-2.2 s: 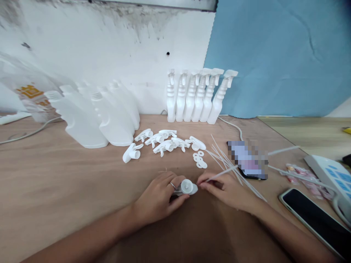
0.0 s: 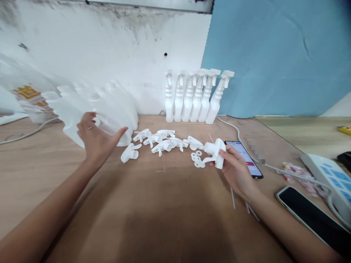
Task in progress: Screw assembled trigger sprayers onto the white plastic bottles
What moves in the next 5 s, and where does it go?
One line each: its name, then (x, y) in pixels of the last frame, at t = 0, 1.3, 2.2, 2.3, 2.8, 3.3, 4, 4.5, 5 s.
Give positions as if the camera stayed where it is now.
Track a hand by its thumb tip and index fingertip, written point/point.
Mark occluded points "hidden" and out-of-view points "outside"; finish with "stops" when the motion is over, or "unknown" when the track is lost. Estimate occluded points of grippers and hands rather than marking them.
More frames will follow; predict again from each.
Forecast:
white trigger sprayer: (216, 153) (243, 142) (200, 170) (199, 171) (205, 165) (206, 167) (206, 169) stops
translucent dip tube: (186, 144) (200, 131) hidden hidden hidden hidden hidden hidden hidden
white plastic bottle: (111, 123) (128, 133) (147, 170) (147, 172) (150, 174) (150, 175) stops
left hand: (124, 128)/(96, 112) (141, 144)/(148, 132) (167, 179)/(173, 161) (168, 180)/(173, 163) (171, 183)/(177, 166) (172, 185)/(178, 168) stops
right hand: (220, 150)/(219, 148) (248, 142)/(250, 140) (202, 184)/(196, 163) (198, 177)/(197, 167) (201, 173)/(198, 164) (197, 174)/(199, 165) (196, 179)/(200, 162) (196, 180)/(198, 174) (194, 174)/(202, 185)

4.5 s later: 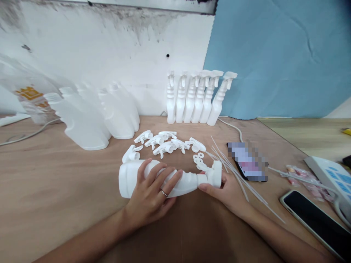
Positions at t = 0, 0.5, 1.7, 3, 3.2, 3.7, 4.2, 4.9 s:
white trigger sprayer: (213, 175) (211, 175) (203, 181) (162, 75) stops
white plastic bottle: (155, 181) (153, 181) (142, 186) (162, 106) stops
white trigger sprayer: (131, 153) (131, 153) (131, 153) hidden hidden (138, 152) (149, 169) (185, 178)
left hand: (174, 190)/(181, 173) (175, 190)/(180, 172) (172, 192)/(186, 172) (165, 107)/(157, 104) (167, 106)/(158, 104) (148, 149)/(146, 139) (149, 175)/(154, 166) (181, 185)/(185, 169)
right hand: (198, 183)/(200, 177) (196, 177)/(204, 188) (188, 190)/(197, 191) (203, 172)/(197, 166) (203, 171)/(198, 169) (206, 169)/(200, 166) (201, 176)/(199, 175) (201, 173)/(199, 172)

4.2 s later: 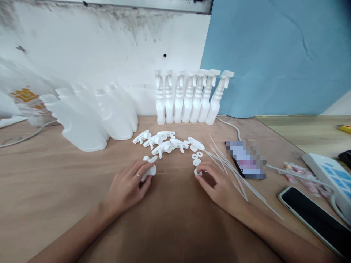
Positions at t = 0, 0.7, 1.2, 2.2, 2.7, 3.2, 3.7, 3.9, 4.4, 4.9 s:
white trigger sprayer: (148, 169) (184, 177) (183, 178) (183, 177) (183, 178) (185, 179) (183, 181) (184, 181) (182, 181) (179, 182)
white ring washer: (197, 172) (196, 165) (182, 174) hidden hidden hidden hidden hidden hidden hidden
translucent dip tube: hidden hidden hidden hidden (238, 167) (238, 143) (199, 136) (199, 133) (190, 136) (188, 136)
left hand: (148, 175)/(153, 166) (180, 184)/(184, 168) (178, 184)/(184, 172) (176, 184)/(182, 175) (177, 186)/(182, 171) (179, 187)/(185, 174) (180, 187)/(187, 170) (180, 187)/(188, 171) (179, 187)/(186, 173) (179, 186)/(187, 174)
right hand: (201, 175)/(198, 174) (200, 172)/(198, 171) (190, 184)/(182, 177) (214, 159)/(209, 154) (225, 153)/(217, 147) (210, 157)/(202, 163) (186, 161)/(187, 174) (187, 159)/(188, 173) (179, 172)/(185, 176) (177, 175)/(185, 182)

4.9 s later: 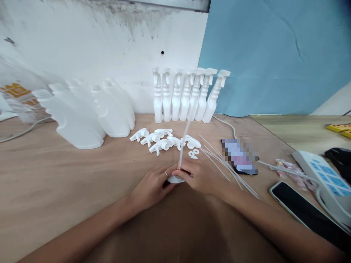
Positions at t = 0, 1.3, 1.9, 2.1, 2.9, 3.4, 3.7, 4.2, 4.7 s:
white trigger sprayer: (176, 178) (218, 153) (244, 146) (245, 147) (208, 164) stops
translucent dip tube: (185, 134) (190, 148) (202, 150) (202, 150) hidden hidden hidden hidden hidden
white plastic bottle: (74, 126) (65, 120) (128, 144) (129, 145) (156, 169) (157, 172) stops
left hand: (176, 183)/(183, 171) (97, 141)/(45, 126) (120, 156)/(119, 141) (120, 156)/(121, 141) (140, 183)/(153, 166) (139, 186)/(155, 168) stops
right hand: (174, 172)/(182, 178) (221, 150)/(223, 151) (249, 140)/(245, 140) (249, 140)/(247, 141) (210, 159)/(205, 151) (199, 168)/(202, 160) (199, 168)/(203, 161) (199, 166)/(203, 162) (196, 173)/(198, 173)

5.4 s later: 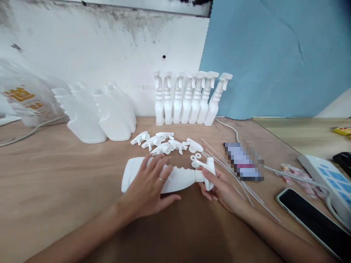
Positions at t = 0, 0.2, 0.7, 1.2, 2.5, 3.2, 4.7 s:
white trigger sprayer: (207, 172) (201, 175) (203, 182) (229, 157) (281, 70) (229, 81) (230, 81)
white plastic bottle: (156, 176) (147, 181) (144, 187) (181, 178) (228, 132) (213, 113) (213, 116)
white trigger sprayer: hidden hidden hidden hidden (161, 150) (161, 150) (183, 180)
left hand: (181, 195)/(175, 171) (191, 188)/(195, 163) (187, 189)/(187, 176) (176, 186)/(178, 160) (191, 194)/(202, 174) (190, 188)/(194, 169) (181, 183)/(187, 173)
right hand: (202, 169)/(198, 173) (197, 175)/(194, 180) (194, 179)/(195, 185) (221, 162)/(220, 164) (215, 149)/(230, 136) (205, 125)/(220, 115) (193, 186)/(184, 177)

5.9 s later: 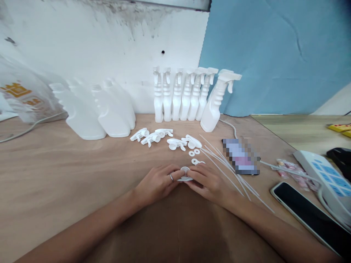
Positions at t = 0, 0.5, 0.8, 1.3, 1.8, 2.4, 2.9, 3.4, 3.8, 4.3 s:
white trigger sprayer: (185, 175) (185, 175) (184, 175) (186, 176) (191, 184) (190, 185) (187, 184) (186, 178) (223, 159) (233, 146)
translucent dip tube: hidden (230, 164) (231, 164) (278, 123) (227, 147) (216, 140) (224, 143) (182, 141) (194, 132) (198, 139)
left hand: (179, 180)/(188, 172) (179, 180)/(186, 171) (178, 181)/(185, 166) (184, 184)/(188, 168) (192, 190)/(193, 181) (192, 191)/(193, 181) (191, 192)/(196, 179) (186, 180)/(184, 174) (146, 136)/(138, 127) (130, 128)/(101, 113)
right hand: (189, 179)/(184, 177) (215, 154)/(215, 155) (220, 149)/(216, 149) (239, 136)/(241, 127) (203, 164)/(199, 174) (192, 178)/(192, 183) (192, 178)/(198, 188) (200, 184)/(182, 173) (215, 164)/(217, 149) (222, 147)/(221, 142)

